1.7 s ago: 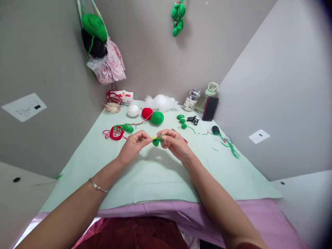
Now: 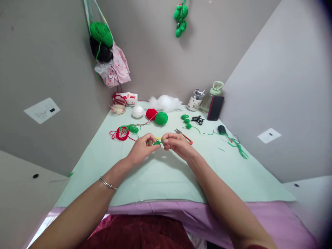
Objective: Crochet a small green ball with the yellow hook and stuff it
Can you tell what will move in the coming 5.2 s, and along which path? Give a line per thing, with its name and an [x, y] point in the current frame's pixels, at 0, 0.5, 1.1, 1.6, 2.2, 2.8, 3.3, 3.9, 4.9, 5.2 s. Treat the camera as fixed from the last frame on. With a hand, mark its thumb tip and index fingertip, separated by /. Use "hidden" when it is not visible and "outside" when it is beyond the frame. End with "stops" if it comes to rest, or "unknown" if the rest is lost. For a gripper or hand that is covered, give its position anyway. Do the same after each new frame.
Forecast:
small green crocheted ball: [158, 143] [159, 147] [163, 142] [170, 139] [177, 134] [184, 135] [178, 133] [161, 147] [158, 144] [159, 144]
loose tangle of green yarn: [131, 129] [131, 129] [131, 129] [131, 129] [127, 130] [123, 133] [125, 135] [149, 156] stops
left hand: [162, 146]/[155, 144] [162, 142]/[159, 143] [157, 135]/[155, 136] [138, 123]/[136, 125] [115, 117]/[115, 117] [108, 111]/[110, 114] [129, 119]/[125, 117] [164, 148]/[163, 144] stops
right hand: [163, 141]/[163, 142] [161, 141]/[162, 143] [167, 136]/[170, 138] [175, 130]/[176, 128] [177, 126]/[180, 127] [189, 128]/[192, 127] [182, 128]/[183, 127] [165, 136]/[165, 135] [159, 139]/[166, 139] [172, 124]/[167, 135]

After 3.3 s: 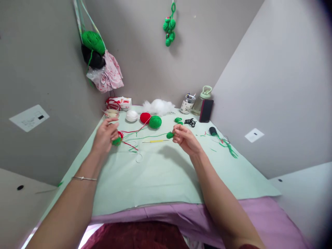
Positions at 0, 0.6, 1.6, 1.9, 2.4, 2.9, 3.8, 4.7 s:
small green crocheted ball: [170, 136] [154, 150] [151, 148] [152, 147] [161, 137] [159, 142] [151, 150] [143, 143]
loose tangle of green yarn: [117, 140] [141, 160] [143, 161] [143, 160] [125, 146] [135, 140] [143, 145] [143, 145]
left hand: [122, 124]/[118, 122] [157, 151]/[156, 147] [155, 150]/[153, 147] [157, 150]/[154, 147] [127, 126]/[124, 124] [147, 140]/[143, 134] [155, 147]/[151, 146] [151, 143]/[147, 143]
right hand: [173, 131]/[175, 130] [157, 139]/[157, 139] [152, 142]/[158, 142] [164, 127]/[160, 138] [170, 125]/[169, 134] [163, 131]/[162, 141] [153, 136]/[158, 149] [162, 133]/[162, 132]

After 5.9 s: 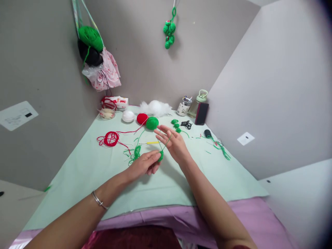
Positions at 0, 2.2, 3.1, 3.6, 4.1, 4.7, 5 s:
small green crocheted ball: [161, 156] [195, 125] [148, 142] [150, 148] [145, 144] [145, 148] [148, 147]
loose tangle of green yarn: [135, 154] [126, 146] hidden hidden hidden [138, 139] [138, 139]
left hand: [162, 152]/[158, 165] [135, 148]/[132, 146] [147, 142]/[146, 140] [150, 145]/[141, 143] [146, 141]/[143, 139] [145, 142]/[147, 143] [149, 143]/[143, 147]
right hand: [167, 129]/[161, 127] [196, 121]/[195, 127] [152, 139]/[151, 144] [151, 142]/[153, 147] [151, 142]/[151, 147] [146, 150]/[149, 150] [149, 148]/[149, 151]

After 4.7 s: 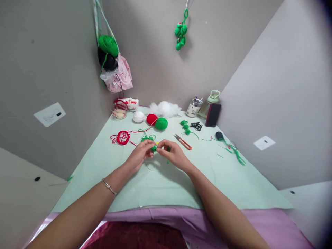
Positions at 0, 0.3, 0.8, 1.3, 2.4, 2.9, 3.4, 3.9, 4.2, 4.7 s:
small green crocheted ball: [154, 148] [157, 147] [156, 145] [158, 146] [156, 145] [156, 145] [159, 147] [168, 164] stops
small tuft of white stuffing: hidden hidden hidden hidden hidden hidden hidden hidden [158, 108] [151, 95]
left hand: [155, 141]/[157, 143] [159, 143]/[153, 146] [157, 149]/[154, 147] [158, 149]/[155, 149] [160, 146]/[154, 149] [158, 144]/[152, 147] [157, 146]/[156, 142] [156, 105]/[156, 101] [160, 107]/[159, 104] [152, 90]/[151, 89]
right hand: [156, 149]/[159, 149] [159, 148]/[159, 151] [157, 149]/[157, 151] [161, 147]/[160, 149] [160, 146]/[158, 148] [159, 146]/[157, 148] [162, 148]/[160, 150] [168, 118]/[166, 120] [161, 109]/[158, 106] [156, 97]/[154, 101]

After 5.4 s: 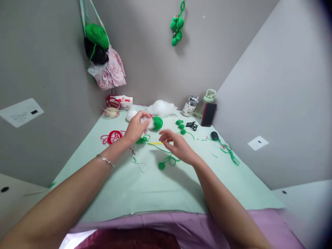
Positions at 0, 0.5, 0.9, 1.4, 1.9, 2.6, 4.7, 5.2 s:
small green crocheted ball: [161, 166] [159, 136] [155, 141] [154, 144] [151, 143] [154, 144] [149, 146] [149, 146]
small tuft of white stuffing: [147, 122] [146, 138] [147, 142] [147, 144] [144, 144] [146, 146] hidden [135, 135]
left hand: [151, 121]/[152, 118] [159, 141]/[155, 134] [157, 144]/[157, 140] [155, 144]/[153, 141] [154, 141]/[152, 137] [156, 143]/[154, 144] unknown
right hand: [165, 144]/[158, 135] [161, 142]/[161, 151] [164, 140]/[163, 147] [157, 149]/[159, 151] [153, 145]/[152, 145] [158, 144]/[157, 148] [150, 112]/[150, 112] [158, 144]/[150, 139]

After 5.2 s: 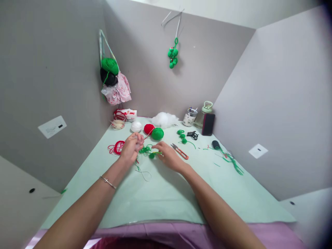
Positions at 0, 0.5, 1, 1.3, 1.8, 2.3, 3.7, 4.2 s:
small green crocheted ball: [151, 156] [155, 151] [152, 151] [155, 155] [147, 165] [157, 152] hidden hidden
small tuft of white stuffing: [139, 145] [144, 149] [149, 158] [149, 162] [150, 153] [149, 146] [149, 153] [153, 154]
left hand: [144, 130]/[145, 129] [154, 147]/[151, 147] [153, 149]/[152, 148] [155, 149]/[155, 151] [149, 143]/[153, 147] [152, 146]/[152, 143] [152, 147]/[150, 143] [153, 146]/[156, 149]
right hand: [159, 153]/[152, 149] [158, 153]/[158, 154] [164, 144]/[165, 151] [156, 153]/[160, 155] [148, 164]/[153, 169] [157, 151]/[163, 156] [153, 155]/[155, 159] [157, 153]/[160, 156]

